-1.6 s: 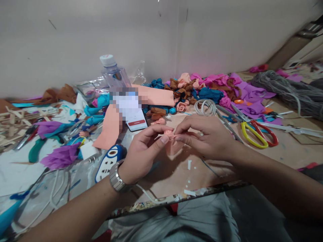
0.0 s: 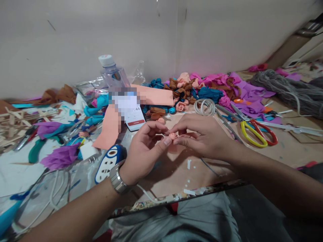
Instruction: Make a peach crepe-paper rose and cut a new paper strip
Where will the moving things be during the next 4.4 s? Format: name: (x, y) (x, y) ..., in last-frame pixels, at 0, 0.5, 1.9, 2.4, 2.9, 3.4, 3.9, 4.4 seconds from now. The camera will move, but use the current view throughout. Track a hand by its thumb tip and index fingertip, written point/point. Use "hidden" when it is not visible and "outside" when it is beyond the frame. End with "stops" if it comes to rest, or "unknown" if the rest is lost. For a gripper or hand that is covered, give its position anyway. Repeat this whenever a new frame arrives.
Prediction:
peach crepe-paper strip rolled into a rose: (173, 136) (169, 136) (161, 132) (167, 136) stops
left hand: (173, 139)/(167, 131) (166, 134)/(167, 128) unknown
right hand: (172, 142)/(171, 135) (172, 144)/(171, 134) (181, 131)/(173, 130) (172, 136)/(169, 131) (174, 136)/(172, 136) (174, 136)/(174, 137) (174, 136)/(173, 137) (176, 140)/(171, 141)

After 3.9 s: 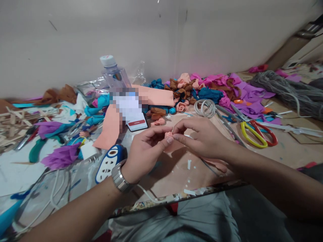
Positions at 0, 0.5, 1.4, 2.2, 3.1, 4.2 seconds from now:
left hand: (174, 137)/(174, 129) (171, 133)/(168, 127) (170, 132)/(168, 127) (172, 136)/(173, 132) (169, 132)/(168, 127) (172, 135)/(178, 131)

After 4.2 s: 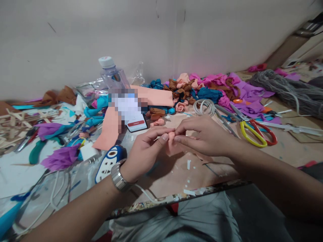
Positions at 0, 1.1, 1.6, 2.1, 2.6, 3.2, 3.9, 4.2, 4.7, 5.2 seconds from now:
left hand: (171, 135)/(177, 131) (174, 141)/(173, 135) (173, 143)/(171, 139) (175, 144)/(171, 133) (175, 144)/(175, 133) (170, 138)/(171, 131) (173, 139)/(173, 134) (174, 141)/(174, 133) (173, 142)/(169, 131) (173, 141)/(176, 135)

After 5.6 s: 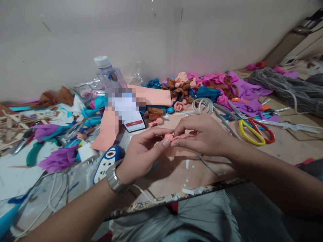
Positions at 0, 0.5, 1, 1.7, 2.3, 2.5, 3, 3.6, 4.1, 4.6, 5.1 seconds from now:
left hand: (171, 140)/(175, 133) (168, 138)/(168, 132) (171, 140)/(169, 132) (170, 140)/(168, 129) (167, 137)/(166, 129) (168, 138)/(167, 130) (169, 139)/(168, 131) (167, 137)/(163, 125) (170, 139)/(168, 127) (170, 141)/(168, 126) (172, 141)/(161, 122)
right hand: (172, 144)/(176, 140) (173, 138)/(175, 140) (174, 142)/(175, 140) (173, 139)/(176, 140) (175, 141)/(176, 139) (174, 140)/(177, 140) (174, 139)/(176, 140) (174, 141)/(172, 134) (174, 139)/(174, 139) (174, 137)/(176, 140) (174, 138)/(177, 140)

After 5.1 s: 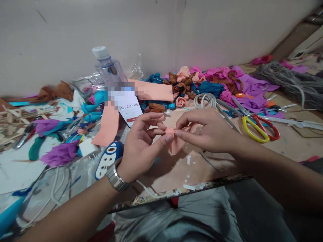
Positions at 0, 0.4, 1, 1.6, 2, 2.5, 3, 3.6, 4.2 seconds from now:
left hand: (174, 137)/(163, 118) (174, 137)/(164, 119) (171, 134)/(164, 123) (172, 135)/(167, 125) (171, 135)/(170, 128) (175, 142)/(173, 126) (175, 141)/(172, 130) (175, 141)/(172, 128) (170, 136)/(168, 127)

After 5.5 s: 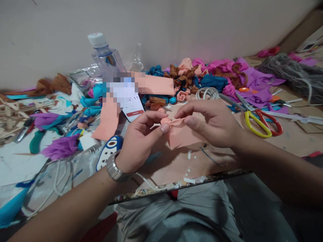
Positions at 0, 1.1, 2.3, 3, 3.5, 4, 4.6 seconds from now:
left hand: (169, 127)/(166, 118) (171, 129)/(169, 117) (172, 129)/(173, 117) (173, 131)/(170, 120) (170, 126)/(170, 116) (171, 127)/(173, 116) (170, 128)/(175, 115)
right hand: (183, 121)/(177, 122) (177, 126)/(178, 124) (175, 127)/(178, 127) (173, 128)/(177, 124) (174, 130)/(176, 124) (175, 127)/(176, 126) (174, 127)/(177, 126)

